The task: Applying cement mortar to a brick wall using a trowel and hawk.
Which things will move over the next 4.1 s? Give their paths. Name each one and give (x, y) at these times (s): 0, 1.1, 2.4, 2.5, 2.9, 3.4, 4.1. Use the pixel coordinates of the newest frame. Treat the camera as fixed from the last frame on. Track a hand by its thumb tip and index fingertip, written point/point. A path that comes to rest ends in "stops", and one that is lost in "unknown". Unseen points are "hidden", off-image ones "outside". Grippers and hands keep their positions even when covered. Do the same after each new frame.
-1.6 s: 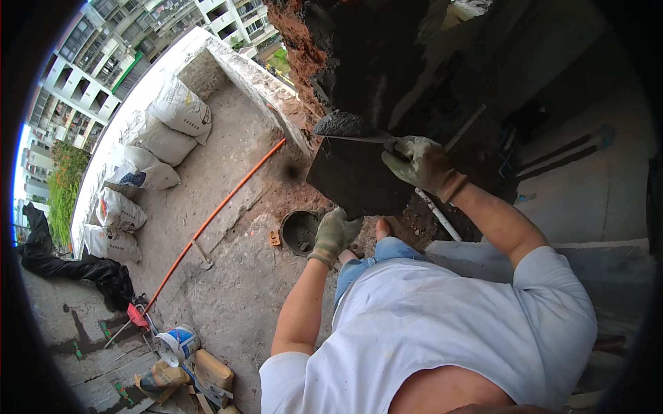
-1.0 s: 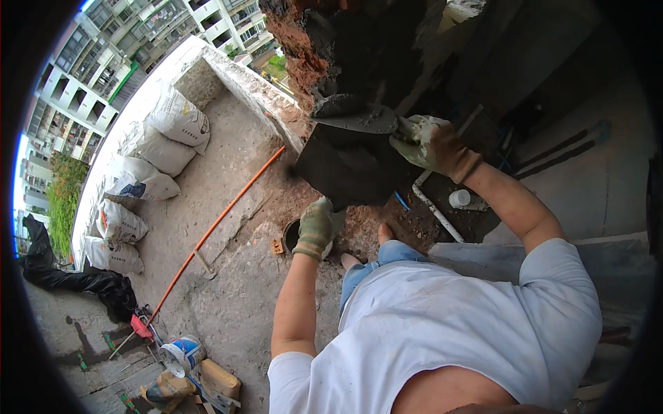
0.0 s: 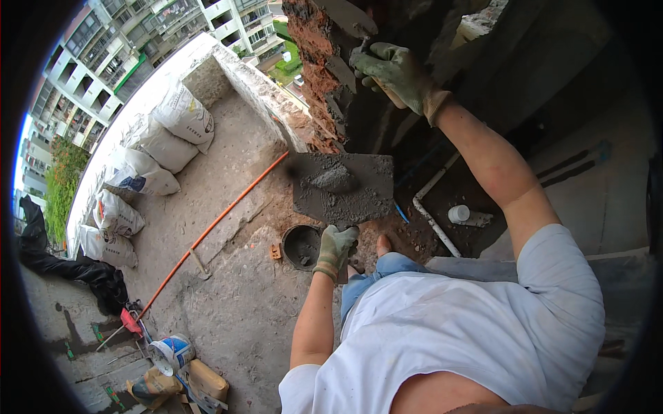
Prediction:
steel trowel with wooden handle: (352, 21) (370, 83) (372, 135) (372, 144) (377, 144) (394, 92) (371, 40)
rectangular plastering hawk: (343, 187) (338, 182) (353, 172) (352, 169) (366, 184) (368, 162) (355, 156)
left hand: (356, 229)/(354, 234) (363, 219)/(363, 223) (378, 205)/(373, 210) (375, 204)/(370, 208) (369, 219)/(358, 217) (361, 211)/(351, 204) (376, 195)/(373, 197)
right hand: (357, 70)/(358, 75) (402, 84)/(409, 79) (409, 140)/(413, 140) (408, 162)/(412, 158) (405, 163)/(408, 152) (426, 110)/(429, 92) (399, 59)/(404, 70)

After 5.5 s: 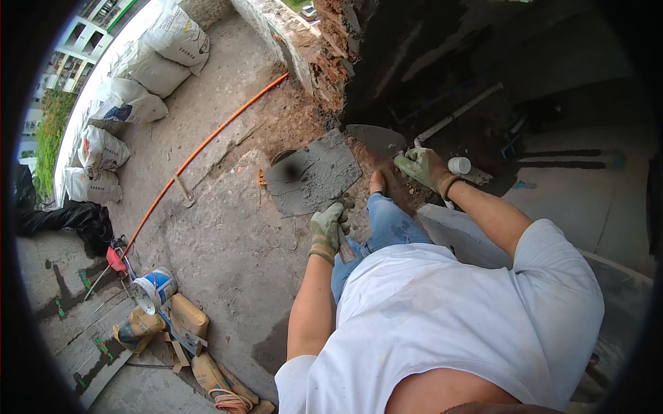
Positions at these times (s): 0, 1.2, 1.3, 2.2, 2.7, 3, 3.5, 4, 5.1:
steel trowel with wooden handle: (379, 142) (303, 168) (298, 163) (306, 158) (322, 175) (321, 165) (308, 191) (296, 181) (338, 153)
rectangular plastering hawk: (313, 174) (262, 195) (260, 193) (267, 156) (264, 159) (263, 163) (257, 178) (271, 220) (323, 152)
black mortar bucket: (284, 160) (284, 160) (284, 160) (301, 161) (300, 161) (301, 163) (297, 168) (287, 170) (287, 170)
left hand: (340, 204)/(340, 210) (284, 200)/(283, 201) (279, 196)/(279, 196) (283, 169)/(290, 166) (276, 174)/(285, 167) (284, 172)/(287, 170) (280, 180)/(280, 178) (293, 225)/(294, 231) (346, 195)/(341, 198)
right hand: (398, 162)/(405, 169) (319, 175)/(322, 173) (315, 171)/(318, 168) (322, 166)/(318, 159) (337, 179)/(336, 175) (335, 162)/(335, 160) (322, 195)/(325, 194) (313, 187)/(317, 184) (357, 209)/(358, 195)

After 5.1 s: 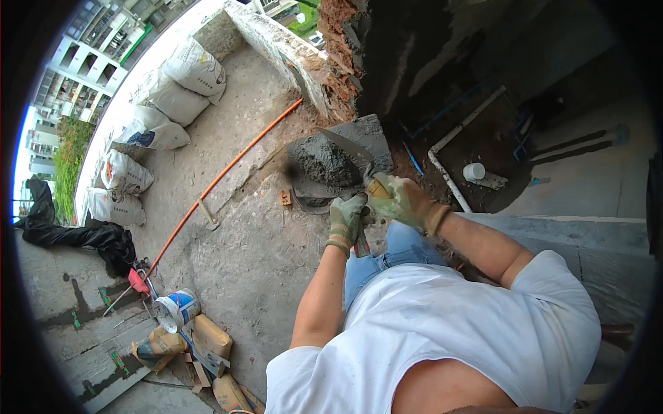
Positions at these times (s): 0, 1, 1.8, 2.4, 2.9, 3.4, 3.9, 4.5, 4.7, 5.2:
steel trowel with wooden handle: (352, 153) outside (402, 49) (373, 55) outside outside outside outside (355, 45) (382, 40)
rectangular plastering hawk: (340, 158) (377, 94) (380, 84) (364, 78) (371, 83) (344, 90) (356, 79) (343, 72) (337, 67) (367, 74)
left hand: (363, 196)/(360, 200) (405, 138)/(402, 143) (405, 118)/(406, 126) (385, 123)/(384, 129) (369, 137)/(365, 133) (360, 136)/(357, 138) (365, 126)/(363, 129) (354, 112)/(353, 119) (355, 111)/(352, 116) (388, 123)/(388, 121)
right hand: (374, 203)/(374, 192) outside (439, 84)/(449, 79) (401, 97)/(415, 101) (393, 26)/(413, 22) outside outside outside (392, 87)/(395, 67) (417, 79)/(422, 75)

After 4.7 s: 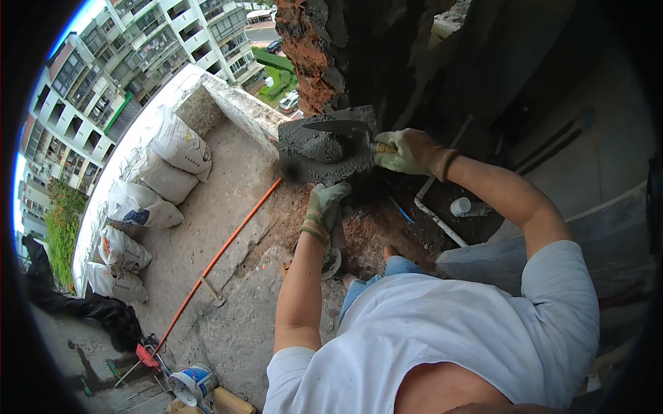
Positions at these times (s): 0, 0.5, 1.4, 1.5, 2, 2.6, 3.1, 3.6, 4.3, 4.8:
steel trowel with wooden handle: (342, 127) (365, 121) outside outside outside outside (365, 33) (363, 17) (388, 79) (371, 120)
rectangular plastering hawk: (327, 148) (354, 150) (347, 140) (351, 131) (347, 118) (343, 121) (341, 138) (348, 151) (342, 150) (362, 152)
left hand: (350, 186)/(348, 191) (379, 191)/(378, 189) (365, 183)/(364, 182) (369, 176)/(368, 174) (361, 161)/(361, 164) (353, 165)/(352, 167) (359, 180)/(356, 181) (372, 189)/(368, 190) (373, 183)/(372, 186) (386, 186)/(382, 193)
right hand: (379, 162)/(378, 141) (399, 152)/(403, 145) (340, 25)/(339, 37) (352, 9)/(353, 24) (324, 18)/(344, 24) outside (398, 67)/(397, 66) (398, 43)/(395, 49) (415, 98)/(416, 100) (406, 136)/(407, 131)

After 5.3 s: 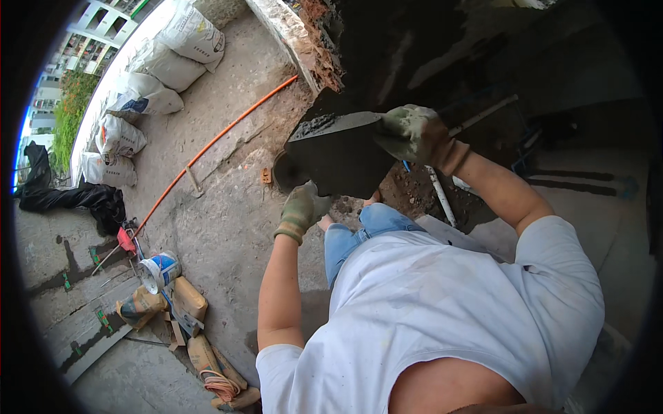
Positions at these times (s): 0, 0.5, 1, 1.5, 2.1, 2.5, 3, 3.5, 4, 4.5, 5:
steel trowel with wooden handle: (342, 124) (343, 200) (326, 183) (310, 157) (311, 150) (321, 155) (326, 164) (327, 149) (324, 151) (317, 179) (306, 176)
rectangular plastering hawk: (340, 155) (290, 236) (263, 204) (260, 157) (293, 123) (289, 129) (281, 138) (277, 141) (280, 140) (269, 148) (268, 150)
black mortar bucket: (287, 174) (287, 174) (287, 174) (287, 174) (301, 153) (305, 161) (300, 169) stops
left hand: (330, 198)/(322, 191) (309, 254)/(310, 257) (282, 211)/(285, 211) (279, 162)/(279, 164) (302, 146)/(299, 147) (302, 149)/(300, 149) (299, 157)/(297, 161) (298, 155)/(295, 156) (299, 157)/(298, 159) (293, 157)/(292, 160) (287, 162)/(287, 160)
right hand: (382, 142)/(380, 125) (359, 220)/(366, 219) (337, 190)/(344, 188) (313, 164)/(319, 164) (321, 152)/(322, 150) (331, 158)/(331, 157) (336, 168)/(337, 167) (338, 158)/(338, 157) (341, 152)/(340, 152) (328, 184)/(333, 183) (316, 183)/(319, 186)

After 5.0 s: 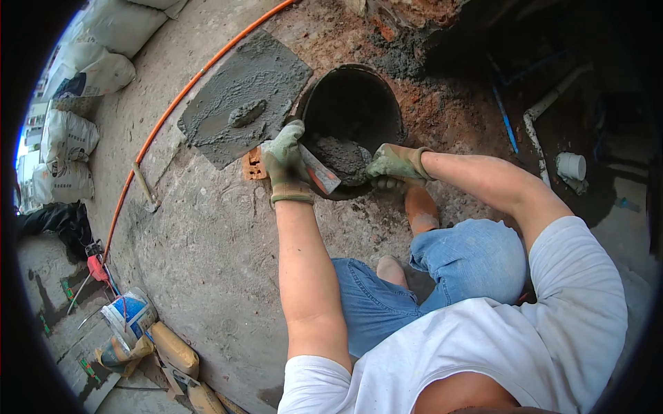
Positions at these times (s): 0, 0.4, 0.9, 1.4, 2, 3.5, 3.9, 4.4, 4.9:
steel trowel with wooden handle: (344, 159) (334, 95) (364, 45) (352, 125) (354, 135) (374, 88) (371, 149) (373, 107) (374, 147)
rectangular plastering hawk: (246, 99) (245, 93) (263, 80) (261, 77) (270, 75) (267, 81) (263, 88) stops
black mortar bucket: (348, 128) (340, 151) (340, 151) (359, 117) (354, 128) stops
left hand: (297, 127)/(298, 122) (302, 127)/(297, 126) (315, 119)/(313, 121) (308, 119)/(307, 112) (313, 121)/(307, 118) (322, 114)/(320, 115) (319, 118)/(316, 119) (319, 116)/(315, 118) (315, 123)/(314, 121)
right hand: (369, 175)/(376, 183) (382, 114)/(391, 128) (388, 107)/(387, 102) (336, 141)/(334, 147) (388, 134)/(387, 129) (400, 129)/(398, 125) (403, 166)/(406, 165) (397, 146)/(398, 144) (403, 164)/(408, 158)

